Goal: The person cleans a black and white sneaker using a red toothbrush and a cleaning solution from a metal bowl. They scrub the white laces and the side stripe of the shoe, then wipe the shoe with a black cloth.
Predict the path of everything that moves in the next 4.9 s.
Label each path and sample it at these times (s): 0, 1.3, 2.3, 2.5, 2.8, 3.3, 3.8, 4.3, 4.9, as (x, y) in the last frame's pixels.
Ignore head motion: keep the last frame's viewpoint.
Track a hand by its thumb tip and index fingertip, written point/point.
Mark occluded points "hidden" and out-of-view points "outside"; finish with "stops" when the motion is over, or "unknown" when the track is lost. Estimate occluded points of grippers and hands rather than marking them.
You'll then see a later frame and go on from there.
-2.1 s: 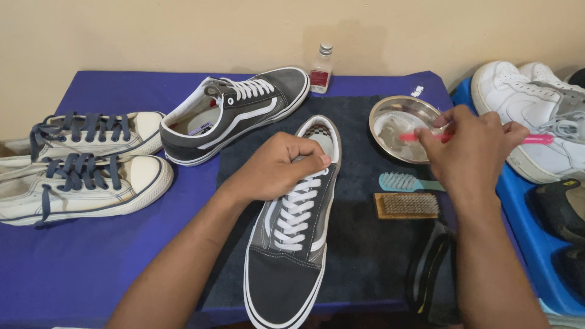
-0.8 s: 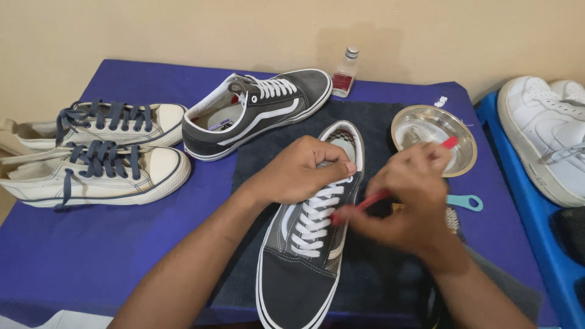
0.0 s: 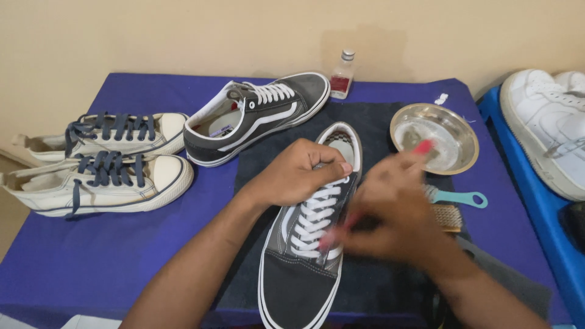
red toothbrush: (366, 208) (404, 169) (391, 176) (376, 188) (399, 172) (398, 171) (386, 183) (383, 182) (348, 214)
left hand: (352, 167)/(320, 181) (349, 165)/(321, 185) (338, 149)/(342, 177) (339, 150)/(340, 177) (338, 150)/(344, 181) (339, 149)/(344, 178) (337, 148)/(342, 179) (341, 153)/(341, 178) (352, 167)/(319, 184)
right hand: (325, 247)/(354, 220) (353, 166)/(388, 172) (349, 174)/(379, 177) (336, 200)/(369, 193) (351, 165)/(386, 172) (349, 165)/(388, 170) (341, 189)/(375, 188) (345, 191)/(377, 186) (309, 250)/(352, 240)

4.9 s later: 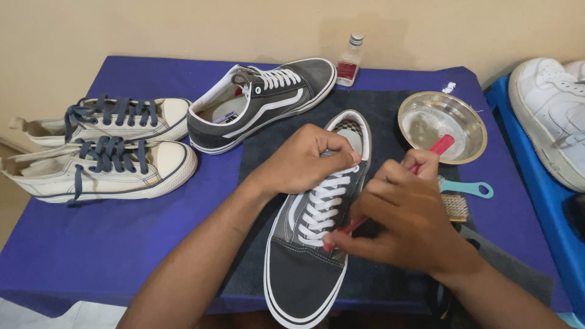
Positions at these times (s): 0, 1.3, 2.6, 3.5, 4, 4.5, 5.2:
black and white sneaker: (317, 219) (316, 218) (316, 220) (309, 216) (299, 223) (307, 213) (311, 219)
red toothbrush: hidden (427, 282) (410, 278) stops
black and yellow cloth: (501, 270) (501, 270) (516, 215) (332, 284) (328, 235) (336, 275) (475, 296)
left hand: (361, 154)/(328, 171) (354, 153)/(344, 171) (358, 154)/(323, 166) (351, 150)/(324, 166) (352, 152)/(329, 168) (355, 154)/(322, 167) (356, 154)/(339, 171)
right hand: (318, 238)/(361, 228) (392, 258)/(382, 248) (504, 240)/(537, 228) (373, 263)/(346, 230) (343, 234)/(333, 222) (341, 266)/(334, 257) (452, 270)/(463, 255)

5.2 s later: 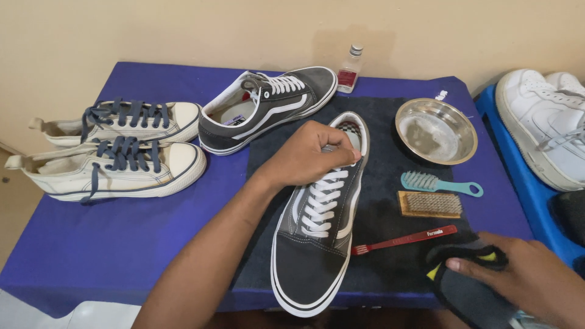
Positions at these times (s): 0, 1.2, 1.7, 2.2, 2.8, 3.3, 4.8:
black and white sneaker: (319, 213) (306, 215) (309, 214) (316, 215) (319, 214) (319, 216) (321, 225)
red toothbrush: (405, 239) (418, 230) (420, 230) (441, 226) (457, 159) (460, 159) (411, 186)
black and yellow cloth: (471, 283) (488, 245) stops
left hand: (360, 152)/(344, 168) (341, 152)/(331, 159) (335, 151)/(349, 154) (338, 153)/(351, 160) (341, 154)/(339, 176) (345, 154)/(327, 175) (357, 166)/(337, 183)
right hand: (449, 263)/(459, 250) (420, 234)/(420, 226) (420, 233)/(414, 220) (446, 219)/(443, 208) (461, 165)/(457, 156) (467, 168)/(462, 153) (411, 189)/(401, 184)

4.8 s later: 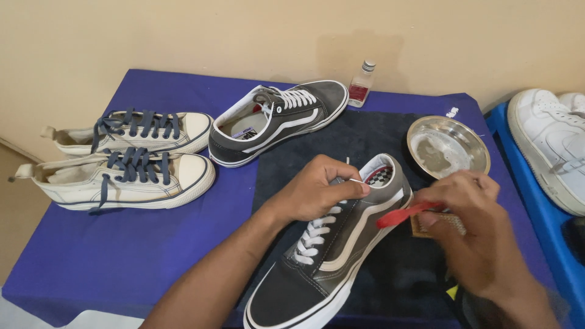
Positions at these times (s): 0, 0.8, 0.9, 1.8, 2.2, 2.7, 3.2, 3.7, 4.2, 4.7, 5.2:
red toothbrush: (422, 207) (408, 199) (385, 232) (425, 186) (414, 197) (421, 193) (429, 184) (411, 201) (406, 210) (417, 202) (388, 233)
left hand: (369, 187)/(348, 204) (372, 191)/(358, 206) (371, 191)/(359, 206) (371, 182)/(331, 194) (372, 183)/(327, 194) (361, 186)/(355, 204) (360, 184)/(356, 202) (374, 183)/(337, 202) (374, 184)/(338, 201) (372, 182)/(347, 207) (374, 183)/(334, 199)
right hand: (424, 213)/(413, 206) (365, 223)/(388, 214) (357, 242)/(380, 233) (385, 197)/(418, 189) (383, 203)/(414, 196) (386, 198)/(415, 193) (394, 191)/(423, 187) (360, 228)/(398, 213) (361, 230)/(399, 219) (381, 207)/(413, 208) (348, 251)/(385, 236)

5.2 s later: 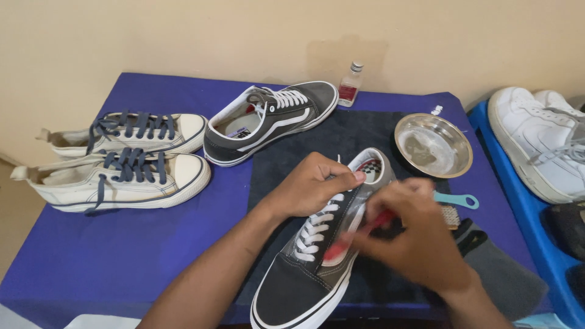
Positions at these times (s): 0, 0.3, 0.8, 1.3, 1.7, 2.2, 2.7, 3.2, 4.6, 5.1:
black and white sneaker: (323, 239) (322, 237) (323, 239) (322, 239) (322, 239) (323, 240) (324, 240) (308, 240) stops
red toothbrush: (379, 221) (395, 208) (410, 200) (396, 209) (373, 239) (394, 218) (414, 203) (440, 195) (405, 209) (403, 206)
left hand: (365, 174)/(327, 191) (363, 173)/(327, 191) (360, 170)/(329, 189) (360, 171)/(322, 187) (362, 171)/(325, 187) (362, 172)/(325, 187) (362, 174)/(327, 189) (344, 175)/(336, 195) (348, 176)/(308, 180) (343, 176)/(314, 187)
right hand: (342, 240)/(377, 225) (353, 226)/(385, 219) (367, 211)/(404, 207) (356, 222)/(389, 216) (339, 249)/(372, 239) (363, 221)/(396, 218) (380, 202)/(409, 203) (418, 186)/(435, 192) (368, 204)/(397, 203) (370, 204)/(391, 207)

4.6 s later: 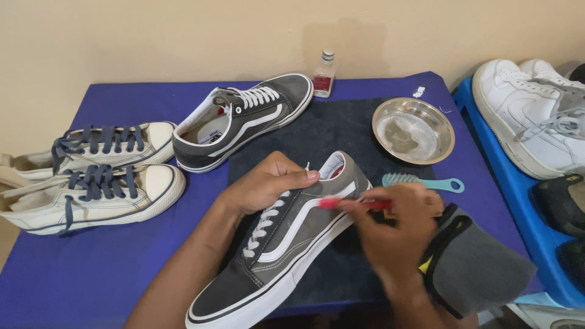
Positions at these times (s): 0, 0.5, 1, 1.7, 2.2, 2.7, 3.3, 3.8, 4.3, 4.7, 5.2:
black and white sneaker: (282, 239) (282, 240) (283, 240) (283, 241) (285, 240) (284, 239) (292, 229) (282, 238) (284, 243) (285, 242) (277, 246)
red toothbrush: (377, 204) (375, 201) (389, 194) (394, 186) (381, 194) (434, 139) (426, 150) (424, 159) (423, 149) (426, 151) (346, 202)
left hand: (316, 175)/(276, 182) (315, 175)/(286, 188) (307, 175)/(298, 199) (308, 177)/(301, 199) (310, 173)/(303, 200) (316, 176)/(294, 196) (302, 177)/(307, 198) (298, 174)/(303, 192) (313, 175)/(300, 188) (309, 174)/(301, 189) (318, 177)/(281, 187)
right hand: (339, 202)/(369, 199) (342, 201)/(363, 203) (361, 191)/(379, 196) (363, 187)/(376, 191) (346, 202)/(370, 194) (432, 146)/(433, 142) (427, 153)/(422, 149) (422, 159)/(420, 156) (427, 154)/(426, 149) (428, 155)/(426, 152) (353, 199)/(339, 203)

